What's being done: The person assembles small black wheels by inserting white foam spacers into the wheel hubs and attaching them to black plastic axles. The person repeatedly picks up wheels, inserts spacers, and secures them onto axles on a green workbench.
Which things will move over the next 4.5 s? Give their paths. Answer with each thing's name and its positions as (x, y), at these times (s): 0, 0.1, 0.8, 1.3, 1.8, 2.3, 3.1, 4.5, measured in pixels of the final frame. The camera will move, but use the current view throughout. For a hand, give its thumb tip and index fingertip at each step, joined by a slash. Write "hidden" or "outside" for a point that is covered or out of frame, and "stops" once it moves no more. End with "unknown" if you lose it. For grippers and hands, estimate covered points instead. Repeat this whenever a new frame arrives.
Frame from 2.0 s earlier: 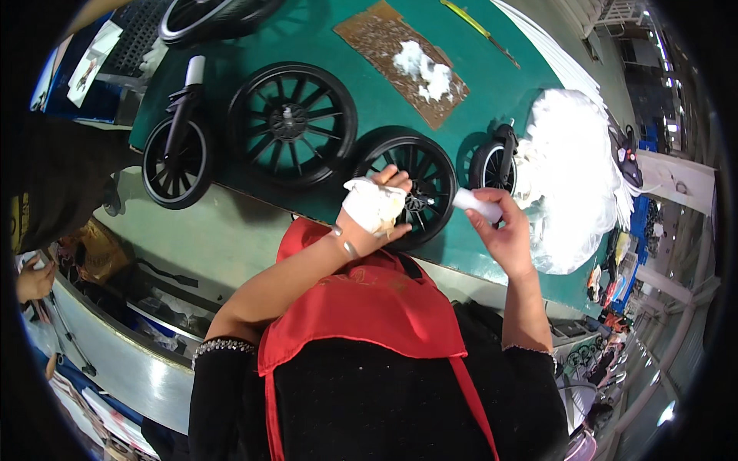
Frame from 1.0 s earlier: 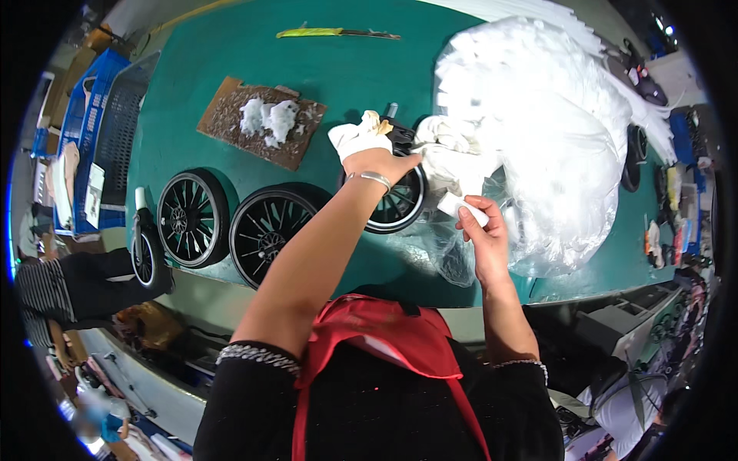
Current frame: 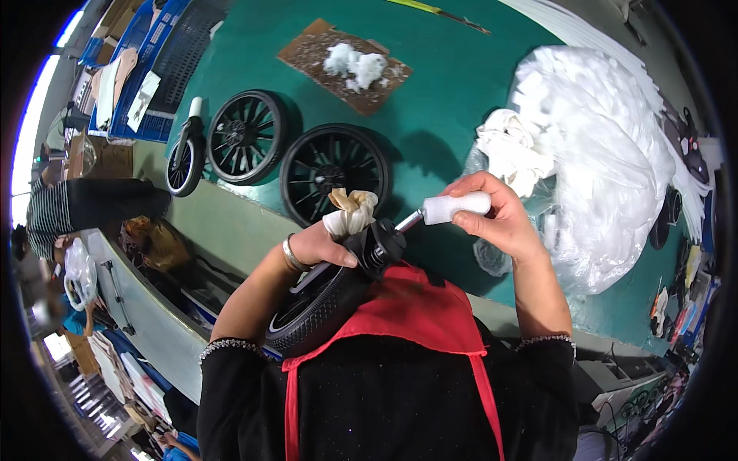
small black caster wheel with fork: (329, 297) (303, 303) (237, 304) (164, 112) (222, 78) (215, 76) stops
white foam sleeve: (457, 207) (425, 211) (271, 221) (190, 51) (241, 31) (234, 31) stops
white foam sleeve: hidden hidden hidden hidden hidden (521, 201) (455, 225) (241, 253)
white foam sleeve: hidden hidden hidden hidden hidden hidden (554, 225) (280, 184)
stained white rag: (351, 212) (319, 222) (232, 235) (149, 70) (198, 36) (470, 170) (428, 204) (217, 243)
left hand: (351, 267)/(381, 216) (318, 276)/(355, 227) (221, 271)/(266, 228) (175, 77)/(176, 72) (222, 49)/(215, 38) (477, 201)/(504, 179) (456, 216)/(470, 200) (240, 263)/(247, 237)
right hand: (456, 219)/(454, 199) (418, 226)/(417, 204) (252, 241)/(238, 198) (371, 187)/(380, 176) (479, 233)/(488, 228) (520, 256)/(527, 247) (544, 231)/(557, 218) (264, 247)/(238, 226)

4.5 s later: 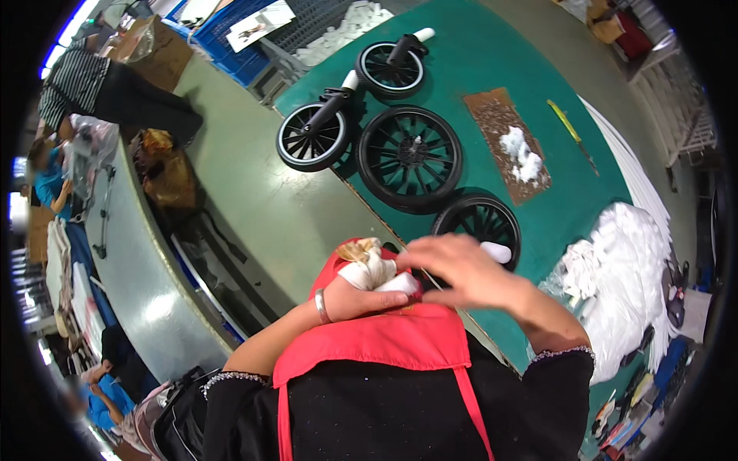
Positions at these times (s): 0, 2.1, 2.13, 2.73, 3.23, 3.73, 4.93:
large black spoked wheel: (477, 230) (481, 248) (480, 248) (508, 216) (514, 158) (465, 211) (412, 217)
large black spoked wheel: (411, 157) (413, 160) (411, 162) (409, 202) (414, 207) (407, 207) (396, 239)
white foam sleeve: (398, 287) (426, 152) (425, 154) (430, 191) (451, 183) (440, 203) (437, 194)
white foam sleeve: (495, 251) (501, 256) (500, 254) (491, 216) (473, 162) (421, 223) hidden
stained white rag: (366, 263) (351, 184) (349, 184) (349, 208) (348, 202) (346, 221) (332, 239)
left hand: (403, 300)/(409, 273) (386, 178)/(362, 187) (383, 176)/(357, 181) (386, 210)/(384, 217) (400, 189)/(412, 193) (396, 220)/(405, 230) (381, 229)/(390, 233)
right hand: (432, 292)/(420, 264) (507, 265)/(515, 248) (504, 268)/(510, 247) (547, 231)/(539, 223) (525, 197)/(541, 171) (448, 272)/(469, 260) (388, 293)/(395, 273)

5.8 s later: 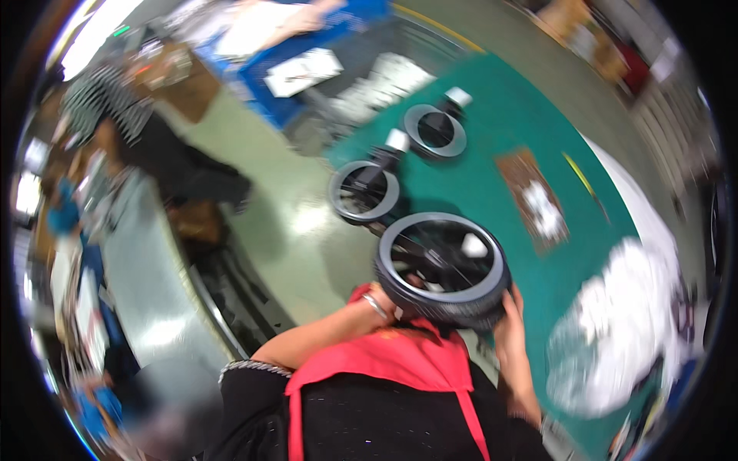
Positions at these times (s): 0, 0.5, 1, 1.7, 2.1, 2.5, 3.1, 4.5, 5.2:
large black spoked wheel: (442, 265) (481, 168) (490, 78) stops
large black spoked wheel: (436, 294) (469, 198) (495, 106) (493, 112) stops
white foam sleeve: (474, 245) (513, 168) hidden hidden hidden hidden hidden (505, 89) (505, 89)
small black caster wheel with fork: hidden outside outside outside outside outside outside (475, 224) (423, 212)
small black caster wheel with fork: hidden outside outside outside outside outside outside (596, 306) (605, 248)
stained white rag: (379, 263) (380, 250) (329, 362) (298, 344) (310, 417) outside outside (443, 230) (400, 229)
left hand: (417, 276)/(424, 281) (412, 239)/(421, 239) (337, 338)/(344, 334) (308, 325)/(316, 323) (299, 400)/(303, 395) outside outside (443, 240)/(456, 234) (401, 238)/(415, 234)
right hand: (508, 295)/(509, 281) (516, 213)/(506, 216) (500, 111)/(491, 116) (384, 213)/(381, 203) (320, 367)/(320, 361) (302, 453)/(291, 456) outside (562, 297)/(581, 271) (576, 257)/(576, 242)

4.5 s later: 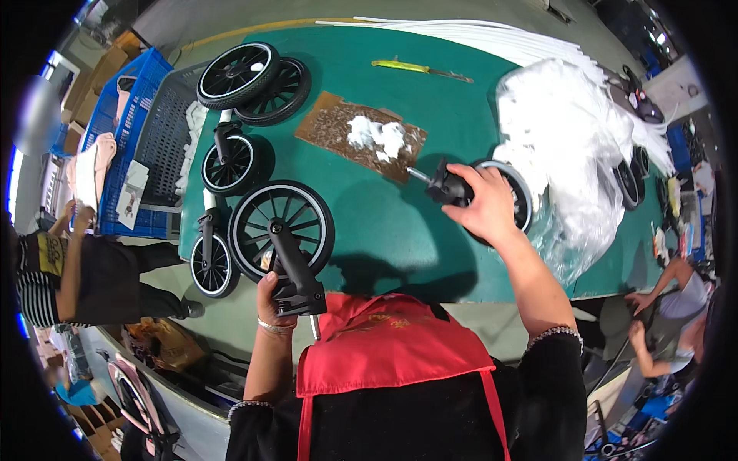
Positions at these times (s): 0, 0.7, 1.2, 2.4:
small black caster wheel with fork: (283, 236) (247, 256) (251, 343) (152, 356)
small black caster wheel with fork: (494, 199) (469, 118) (476, 113) (302, 325)
stained white rag: (268, 260) (244, 284) hidden (195, 386)
left hand: (268, 274)/(290, 247) (247, 292)/(264, 273) (262, 373)/(271, 350) (170, 359)/(174, 330)
right hand: (455, 208)/(454, 169) (451, 148)/(439, 134) (450, 129)/(432, 113) (315, 328)/(282, 304)

